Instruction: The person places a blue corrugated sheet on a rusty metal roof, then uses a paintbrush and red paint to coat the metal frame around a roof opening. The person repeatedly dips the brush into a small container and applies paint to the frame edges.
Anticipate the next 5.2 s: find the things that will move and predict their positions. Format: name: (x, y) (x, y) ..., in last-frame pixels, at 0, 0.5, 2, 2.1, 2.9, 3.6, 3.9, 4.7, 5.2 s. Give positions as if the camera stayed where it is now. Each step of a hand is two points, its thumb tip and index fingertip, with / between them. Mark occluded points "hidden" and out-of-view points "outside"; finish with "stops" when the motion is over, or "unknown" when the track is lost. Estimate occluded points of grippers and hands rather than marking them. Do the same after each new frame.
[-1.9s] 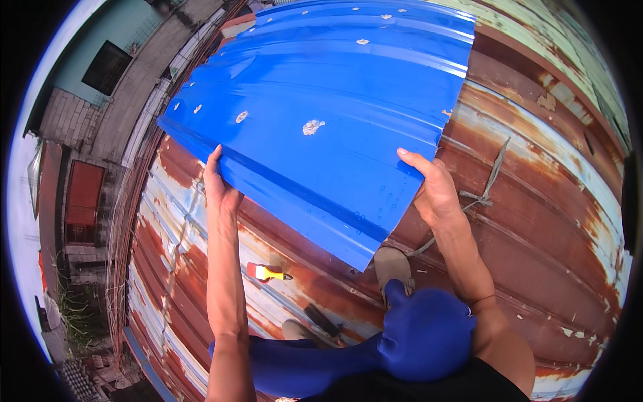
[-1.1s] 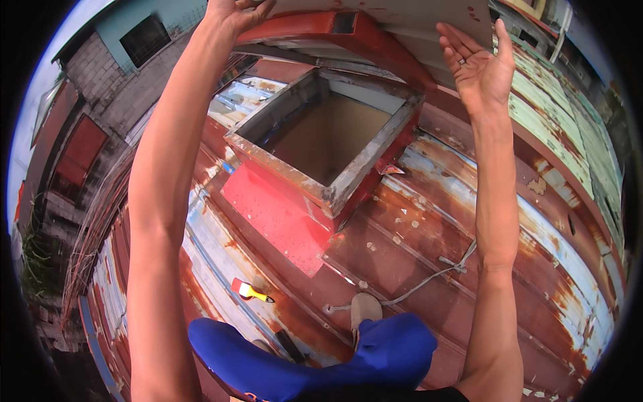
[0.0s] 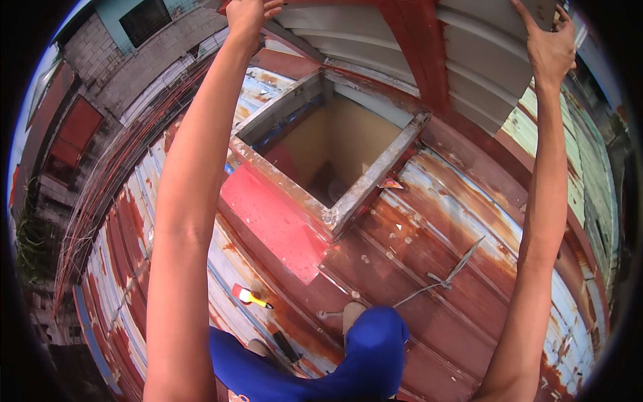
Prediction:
blue corrugated hatch cover with red frame: (387, 45) (463, 17) outside outside outside outside outside (447, 29) (439, 53)
left hand: outside (240, 273)/(239, 267) (290, 334)/(293, 336) (299, 330)/(301, 333) (351, 56)/(355, 61) outside outside outside outside

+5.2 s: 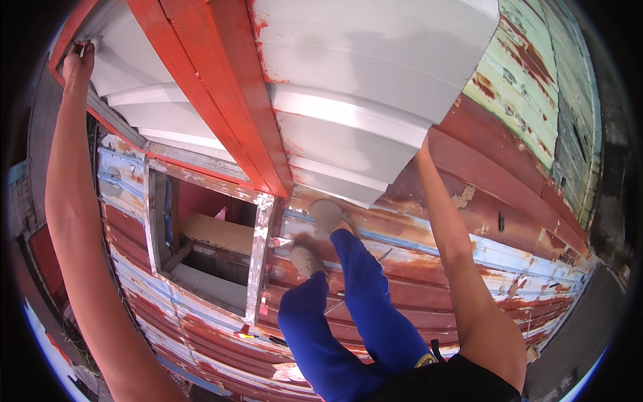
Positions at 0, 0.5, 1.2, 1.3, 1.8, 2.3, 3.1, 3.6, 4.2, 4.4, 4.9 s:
blue corrugated hatch cover with red frame: (246, 80) (174, 106) (246, 77) (244, 73) (236, 89) (206, 131) (221, 109) (249, 104) (256, 109) (255, 102) (257, 94)
right hand: (405, 121)/(402, 114) outside (495, 93)/(476, 60) (440, 81)/(439, 56) (401, 39)/(406, 39) (403, 29)/(411, 29) (402, 20)/(404, 24) (395, 24)/(397, 28) (388, 32)/(388, 33) (389, 36)/(388, 39) (379, 45)/(380, 49)

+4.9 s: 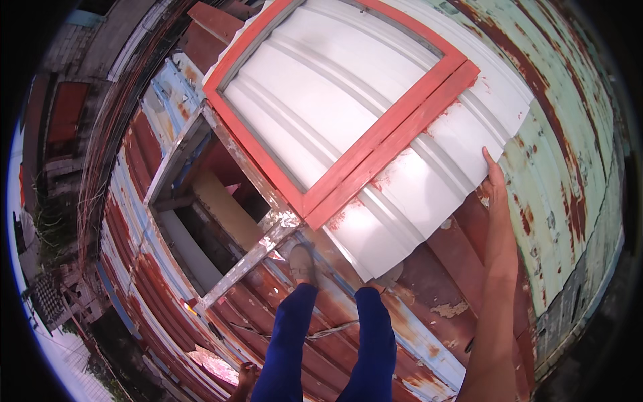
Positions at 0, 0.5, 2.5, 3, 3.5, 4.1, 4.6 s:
blue corrugated hatch cover with red frame: (357, 116) (365, 107) (343, 87) stops
left hand: (255, 363)/(250, 361) (269, 356)/(268, 354) unknown

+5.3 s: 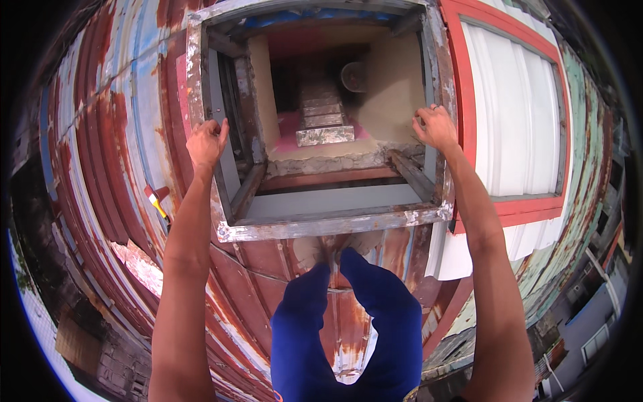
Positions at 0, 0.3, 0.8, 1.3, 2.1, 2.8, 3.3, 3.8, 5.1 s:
left hand: (226, 120)/(216, 134) (228, 119)/(216, 135) (222, 122)/(216, 137) (222, 123)/(216, 137) (222, 127)/(217, 140) (221, 126)/(216, 139) outside outside outside

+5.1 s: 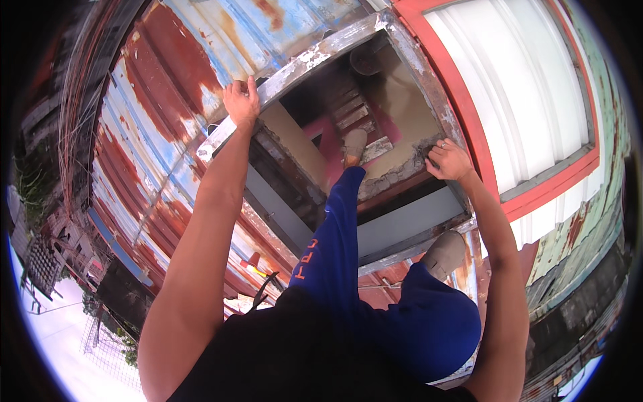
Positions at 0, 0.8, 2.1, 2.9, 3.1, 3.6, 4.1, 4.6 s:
left hand: (253, 79)/(246, 89) (261, 85)/(253, 92) (264, 84)/(253, 89) (247, 87)/(239, 93) (251, 82)/(242, 88) (312, 238)/(310, 226) outside outside
right hand: (427, 162)/(435, 162) (430, 161)/(438, 164) (434, 167)/(442, 167) (425, 167)/(433, 168) (428, 166)/(437, 167) (412, 163)/(419, 155) (393, 187)/(399, 167) (401, 178)/(405, 162)

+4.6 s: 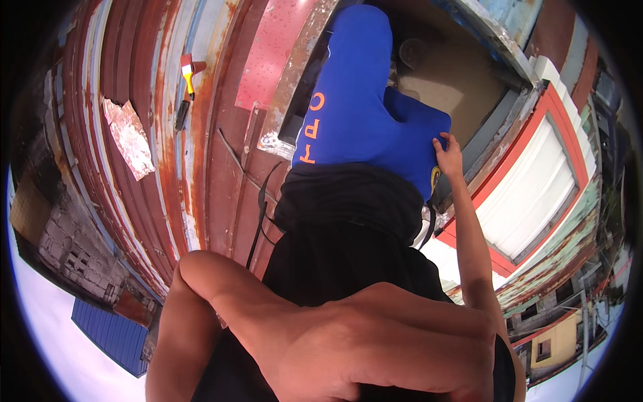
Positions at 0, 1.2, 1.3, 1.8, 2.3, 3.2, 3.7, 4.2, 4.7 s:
yellow-handled paintbrush: (188, 74) (188, 74) (186, 69) (178, 76) (194, 55) outside outside (227, 11) (218, 32)
small red paint cup: (198, 66) (198, 66) (198, 66) (198, 66) (198, 66) (197, 68) (201, 56) (239, 26) (245, 29)
left hand: outside (201, 87)/(188, 90) (199, 84)/(195, 86) (195, 88)/(190, 91) (233, 68)/(232, 65) (208, 58)/(194, 66) (209, 51)/(198, 55) (254, 25)/(232, 18) (264, 29)/(233, 20)
right hand: (436, 138)/(444, 133) (352, 42)/(357, 38) (336, 43)/(339, 40) (212, 115)/(218, 113) (215, 60)/(227, 50) (285, 3)/(289, 7) (283, 7)/(288, 9) (257, 7)/outside (241, 26)/(255, 8)

